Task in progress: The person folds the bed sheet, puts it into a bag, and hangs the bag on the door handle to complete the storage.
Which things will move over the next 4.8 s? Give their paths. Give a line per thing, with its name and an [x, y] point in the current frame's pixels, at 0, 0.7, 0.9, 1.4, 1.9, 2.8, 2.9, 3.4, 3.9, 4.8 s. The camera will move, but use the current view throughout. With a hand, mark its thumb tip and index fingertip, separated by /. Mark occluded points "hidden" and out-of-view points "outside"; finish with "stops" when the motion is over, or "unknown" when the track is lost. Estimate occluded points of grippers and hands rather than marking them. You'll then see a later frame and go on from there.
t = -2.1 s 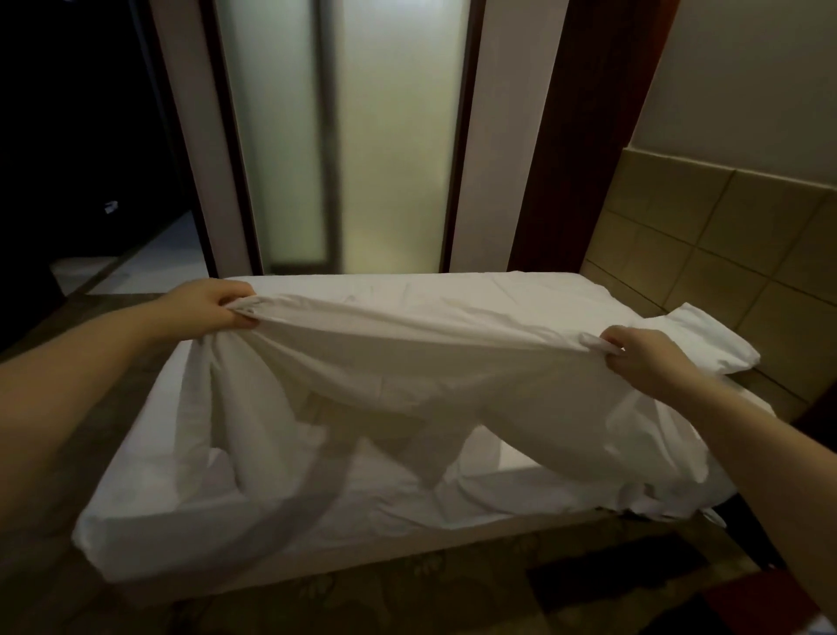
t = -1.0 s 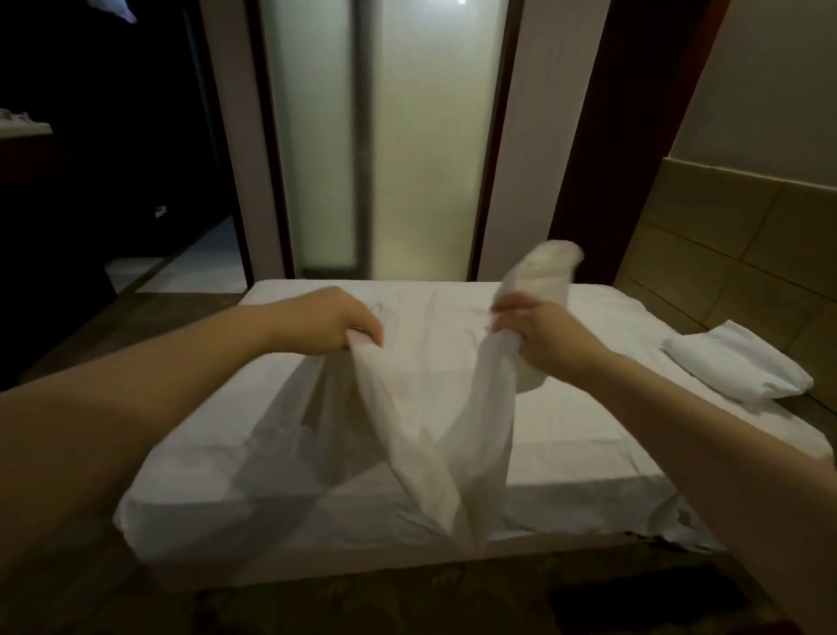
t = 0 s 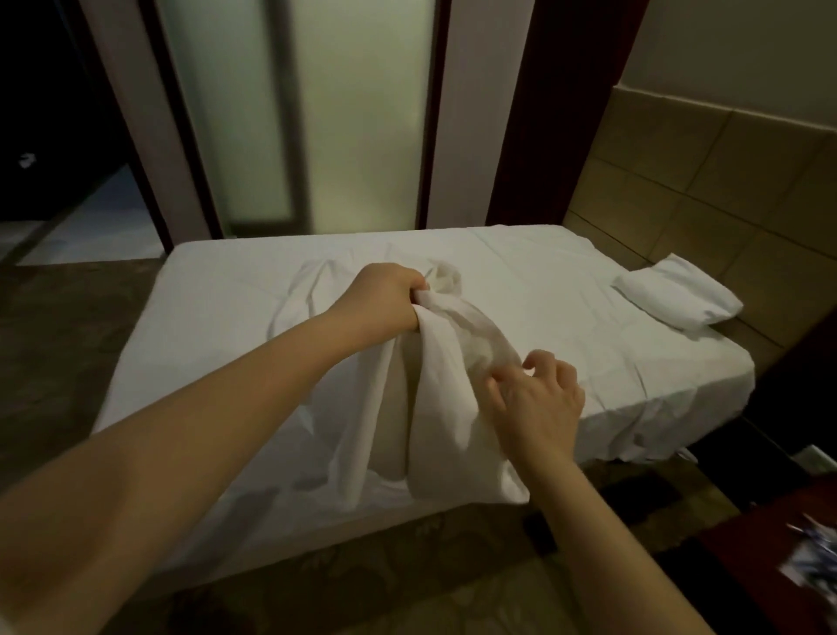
white bed sheet: [405, 380] [419, 354] [438, 388] [468, 409] [468, 430] [392, 404] [381, 404] [365, 394] [379, 383] [408, 420]
left hand: [423, 305]/[430, 299] [446, 395]/[460, 390] [429, 392]/[442, 385] [453, 411]/[461, 398] [442, 448]/[442, 438] [442, 449]/[460, 432] [434, 453]/[459, 422] [424, 429]/[445, 431] [483, 424]/[482, 422] [486, 421]/[475, 413]
right hand: [489, 371]/[492, 373] [524, 460]/[519, 471] [554, 452]/[545, 462] [637, 480]/[649, 482] [647, 478]/[636, 479] [437, 453]/[429, 438] [430, 453]/[420, 447] [489, 411]/[490, 366] [474, 440]/[487, 446] [555, 415]/[571, 438]

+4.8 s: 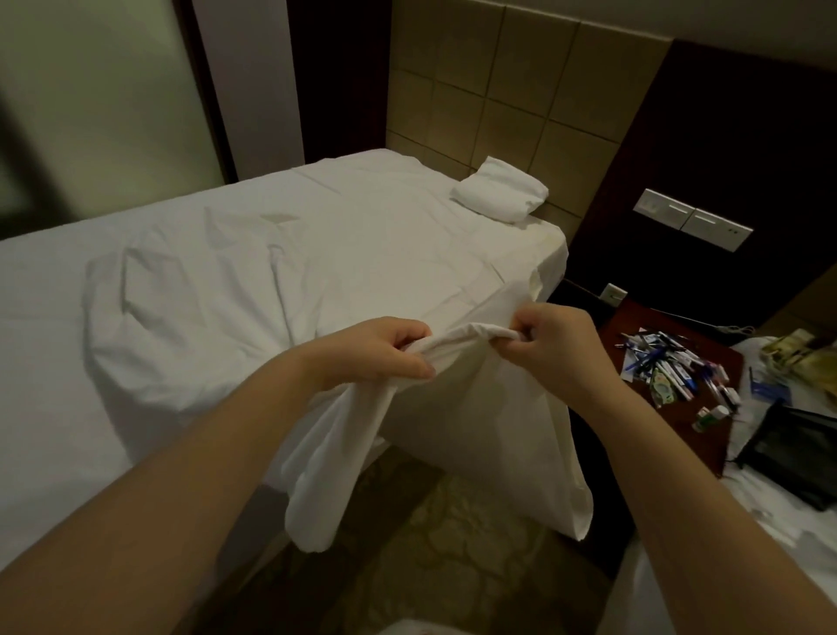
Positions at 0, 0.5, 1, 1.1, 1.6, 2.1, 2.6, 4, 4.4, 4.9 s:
white bed sheet: [353, 406] [359, 393] [395, 368] [395, 358] [387, 370] [296, 318] [232, 288] [298, 305] [298, 308] [287, 305]
left hand: [440, 371]/[426, 368] [396, 358]/[379, 361] [384, 352]/[370, 341] [366, 328]/[374, 324] [365, 336]/[369, 348] [439, 322]/[443, 302] [362, 297]/[352, 298] [313, 247]/[320, 257] [285, 260]/[303, 266] [291, 262]/[281, 260]
right hand: [494, 337]/[516, 352] [510, 334]/[528, 353] [517, 323]/[530, 335] [531, 325]/[543, 337] [532, 369]/[526, 365] [438, 324]/[423, 317] [354, 293]/[351, 288] [415, 253]/[413, 247] [433, 275]/[433, 270] [428, 282]/[427, 275]

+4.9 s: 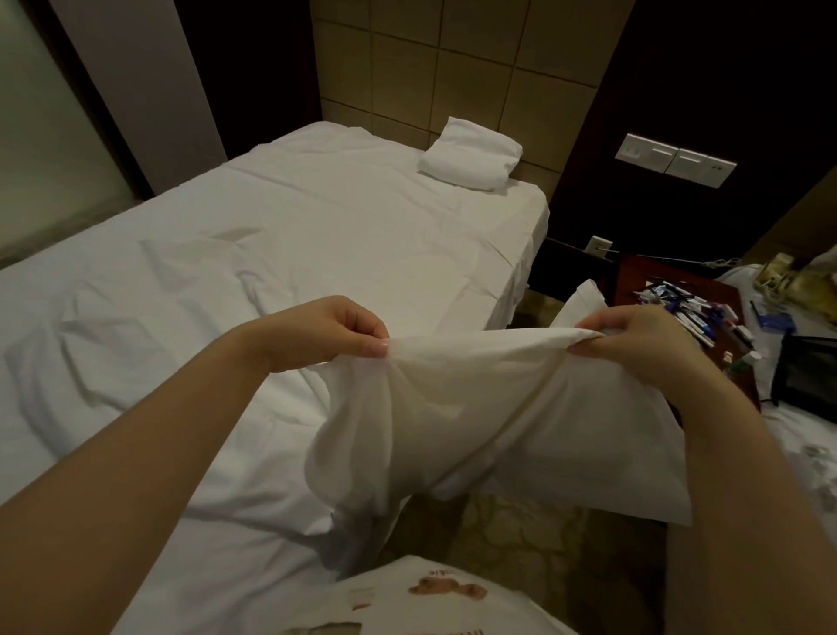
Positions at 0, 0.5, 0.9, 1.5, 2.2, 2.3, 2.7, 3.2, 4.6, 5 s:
white bed sheet: [399, 419] [396, 417] [411, 427] [434, 389] [541, 450] [550, 424] [600, 443] [578, 432] [367, 57] outside
left hand: [397, 362]/[386, 366] [394, 323]/[378, 340] [403, 378]/[393, 362] [358, 241]/[362, 242] [715, 400]/[748, 415] [698, 365]/[722, 374] [712, 325]/[712, 311] [730, 291]/[731, 285] outside unknown
right hand: [564, 340]/[566, 334] [575, 346]/[575, 341] [598, 337]/[597, 334] [606, 359]/[609, 346] [683, 337]/[677, 324] [688, 339]/[687, 324] [699, 361]/[726, 346] [652, 399]/[636, 391] outside unknown

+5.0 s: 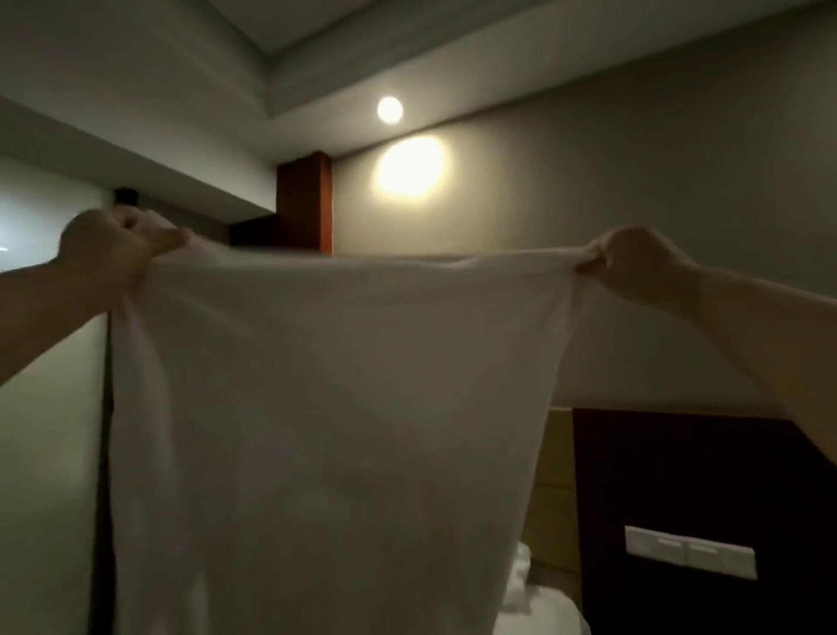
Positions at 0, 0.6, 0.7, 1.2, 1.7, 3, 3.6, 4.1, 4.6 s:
white bed sheet: [333, 452] [343, 377] [357, 403] [367, 349] [354, 373] outside [359, 531] outside outside
left hand: [185, 223]/[162, 238] [179, 193]/[174, 207] [199, 237]/[192, 251] [192, 151]/[172, 174] [143, 146]/[151, 177] [53, 498]/[70, 475] [183, 417]/[223, 435] [193, 559]/[187, 585] [115, 631]/[82, 589]
right hand: [577, 251]/[587, 253] [548, 227]/[551, 221] [558, 272]/[551, 270] [546, 191]/[567, 195] [551, 192]/[569, 168] [485, 421]/[498, 407] [460, 351]/[441, 371] [434, 481]/[428, 486] [411, 514]/[407, 466]

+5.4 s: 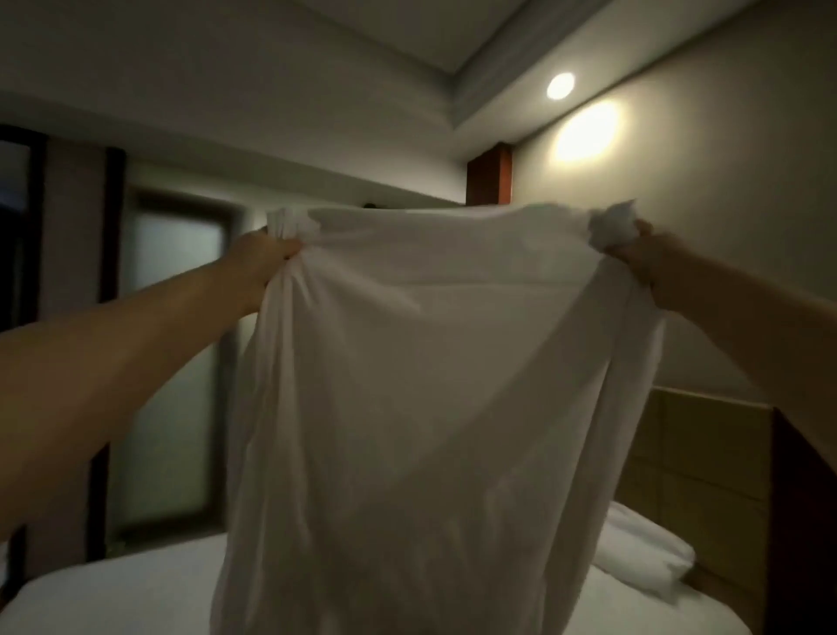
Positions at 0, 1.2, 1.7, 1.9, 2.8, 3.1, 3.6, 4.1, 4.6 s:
white bed sheet: [425, 419] [478, 609] [369, 448] [345, 417] outside outside outside outside outside
left hand: [312, 234]/[312, 221] [343, 400]/[335, 411] [282, 372]/[295, 364] [279, 358]/[287, 357] outside outside outside outside outside
right hand: [594, 234]/[598, 217] [608, 369]/[594, 371] [448, 352]/[443, 333] [410, 341]/[415, 328] outside outside outside outside outside

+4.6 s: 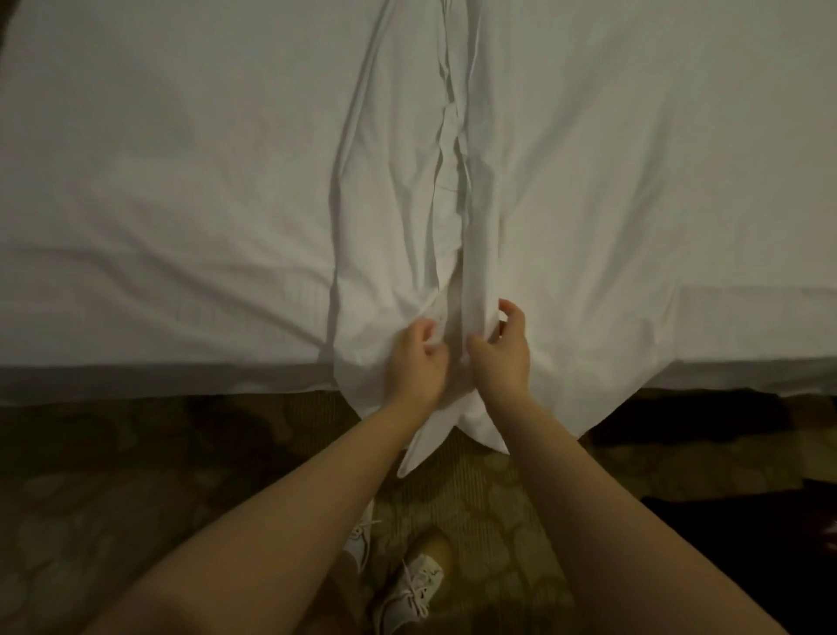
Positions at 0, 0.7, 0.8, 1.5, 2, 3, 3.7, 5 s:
white bed sheet: [510, 203] [503, 235] [504, 226] [498, 261] [509, 276] [540, 306] outside hidden
left hand: [441, 334]/[435, 317] [493, 352]/[488, 345] [468, 343]/[464, 336] [400, 404]/[332, 378] [413, 429]/[385, 400] [381, 469]/[365, 466] outside unknown
right hand: [475, 329]/[501, 298] [466, 351]/[479, 331] [443, 348]/[469, 315] [517, 412]/[557, 386] [580, 369]/[644, 360] [644, 508]/[642, 491] outside unknown

